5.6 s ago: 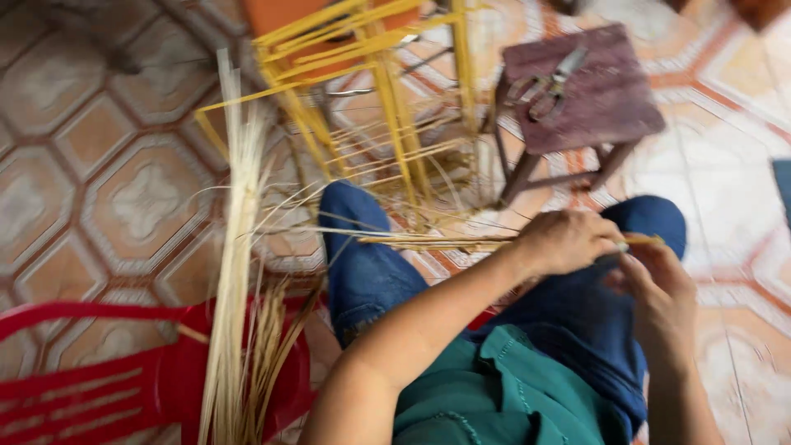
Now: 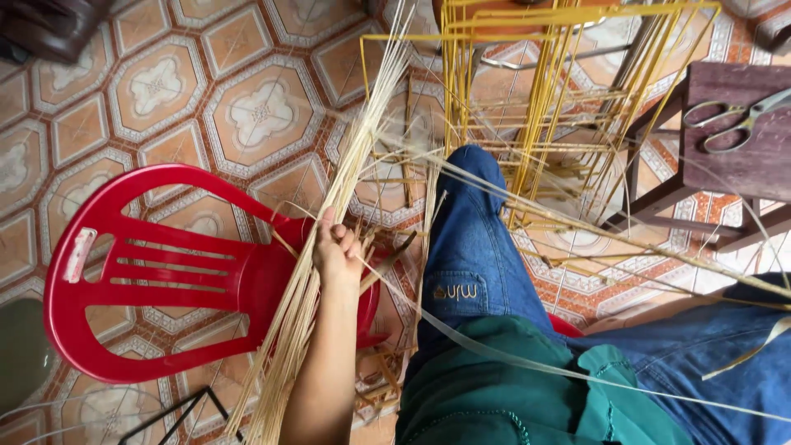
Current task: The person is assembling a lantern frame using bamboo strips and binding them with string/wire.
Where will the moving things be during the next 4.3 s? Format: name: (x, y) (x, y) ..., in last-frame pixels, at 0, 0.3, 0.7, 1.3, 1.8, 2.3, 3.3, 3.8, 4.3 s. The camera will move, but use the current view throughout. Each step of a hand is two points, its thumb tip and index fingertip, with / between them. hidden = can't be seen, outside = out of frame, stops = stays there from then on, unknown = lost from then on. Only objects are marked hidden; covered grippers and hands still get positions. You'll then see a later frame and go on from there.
fiber-wrapped yellow wire frame: hidden (697, 271) (697, 271) (697, 271) (697, 271) (697, 271) (697, 271) (650, 259) (625, 257)
thin white bamboo strand: (371, 269) (436, 172) (553, 158) (635, 131) (543, 96) (530, 120) (688, 188) (790, 231) (734, 231)
left hand: (326, 219)/(340, 209) (436, 182)/(462, 168) (535, 238)/(560, 232) (573, 21)/(628, 73) outside/(288, 2) outside/(396, 12) (647, 88)/(633, 107) (781, 272)/outside (757, 299)/(759, 290)

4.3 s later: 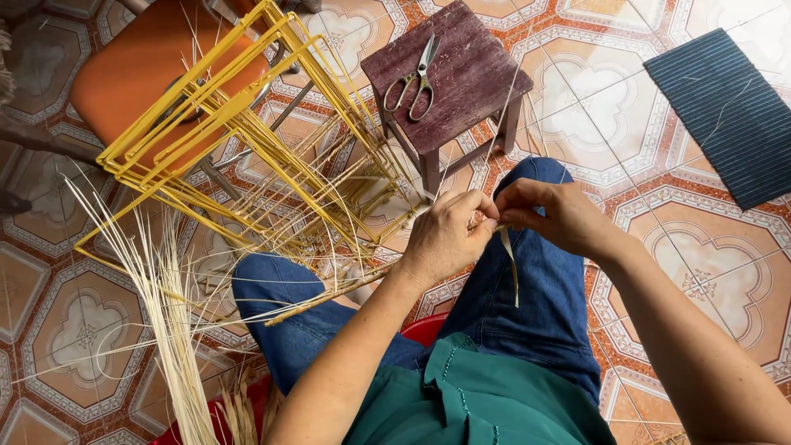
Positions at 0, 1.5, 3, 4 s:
fiber-wrapped yellow wire frame: (388, 271) (402, 264) stops
thin white bamboo strand: (445, 179) (439, 193) (472, 183) (477, 180)
flat tan binding strip: (513, 265) (501, 196) (499, 184) (509, 204)
left hand: (493, 222)/(489, 213) (506, 214)/(496, 221) (511, 206)/(496, 199) (512, 208)/(507, 203)
right hand: (503, 220)/(500, 208) (588, 159)/(540, 169) (526, 236)/(529, 212) (548, 227)/(533, 223)

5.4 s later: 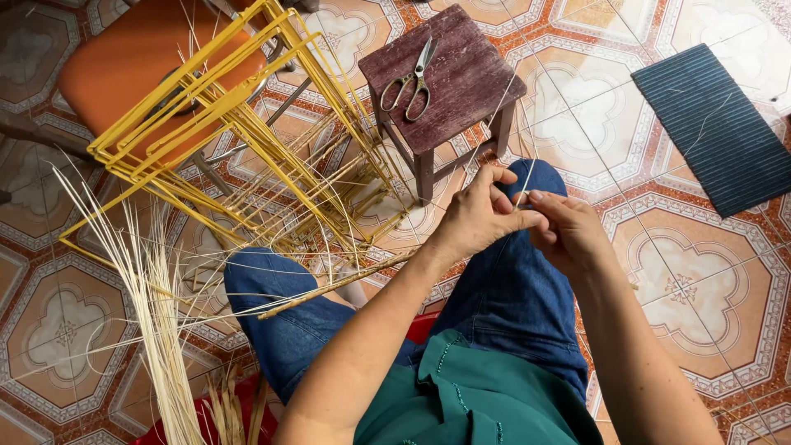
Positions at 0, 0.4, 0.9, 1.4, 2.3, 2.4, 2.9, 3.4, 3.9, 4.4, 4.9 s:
thin white bamboo strand: (470, 173) (473, 171) (471, 175) (468, 175) (461, 178) (464, 179) (465, 175) (464, 174) (462, 177) (459, 182) (457, 184)
flat tan binding strip: (529, 208) (530, 206) (528, 215) (522, 224) (509, 216) (522, 215) (534, 206) hidden hidden hidden hidden
left hand: (532, 215)/(509, 186) (518, 198)/(505, 188) (518, 207)/(504, 211) (516, 204)/(505, 200) (522, 217)/(510, 212) (527, 217)/(510, 219) (515, 195)/(513, 200) (517, 217)/(513, 209) (513, 211)/(511, 207) (521, 218)/(504, 207) (520, 218)/(513, 206)
right hand: (538, 192)/(523, 201) (539, 193)/(521, 200) (530, 235)/(529, 219) (522, 235)/(526, 223) (557, 195)/(534, 211) (539, 223)/(528, 222) (559, 193)/(551, 210) (512, 179)/(511, 194) (500, 191)/(505, 203) (512, 238)/(518, 230) (529, 212)/(526, 214)

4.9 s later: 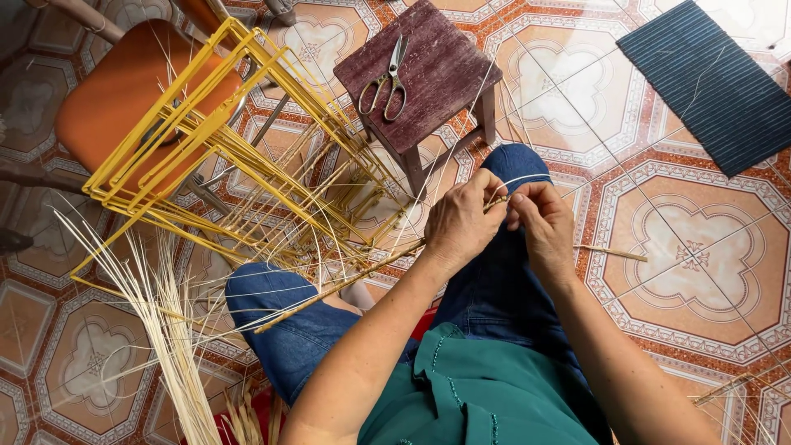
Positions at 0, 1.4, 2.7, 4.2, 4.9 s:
left hand: (505, 202)/(497, 191) (501, 199)/(484, 193) (500, 199)/(487, 193) (491, 194)/(484, 185) (492, 193)/(485, 188)
right hand: (516, 195)/(513, 198) (505, 189)/(501, 190) (506, 197)/(501, 193) (500, 191)/(500, 188) (497, 194)/(498, 193)

